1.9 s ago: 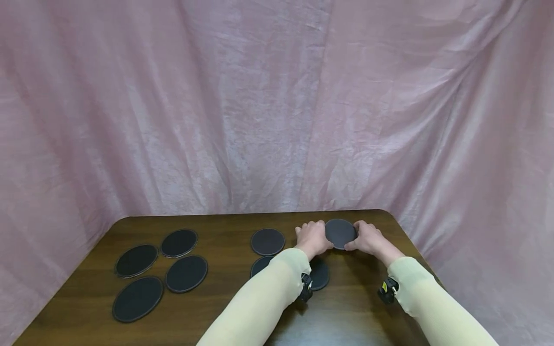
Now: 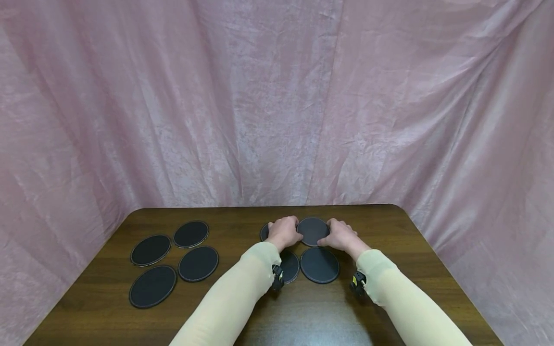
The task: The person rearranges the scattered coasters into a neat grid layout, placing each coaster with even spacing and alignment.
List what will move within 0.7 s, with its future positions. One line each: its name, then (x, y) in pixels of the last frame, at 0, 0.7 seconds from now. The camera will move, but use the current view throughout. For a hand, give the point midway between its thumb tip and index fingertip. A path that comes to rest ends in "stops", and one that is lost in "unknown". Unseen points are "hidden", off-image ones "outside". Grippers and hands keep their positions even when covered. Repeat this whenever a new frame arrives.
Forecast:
left hand: (298, 230) (285, 229)

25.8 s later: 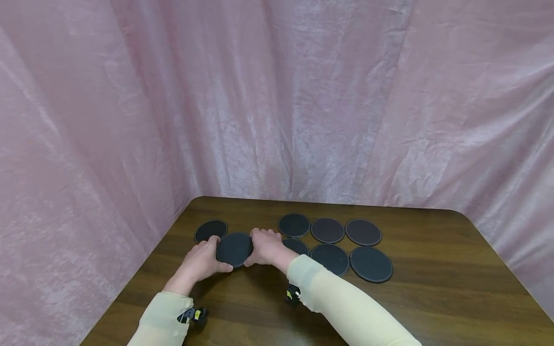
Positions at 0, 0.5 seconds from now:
round black coaster: (235, 250) (249, 244)
left hand: (224, 254) (237, 248)
right hand: (246, 251) (259, 246)

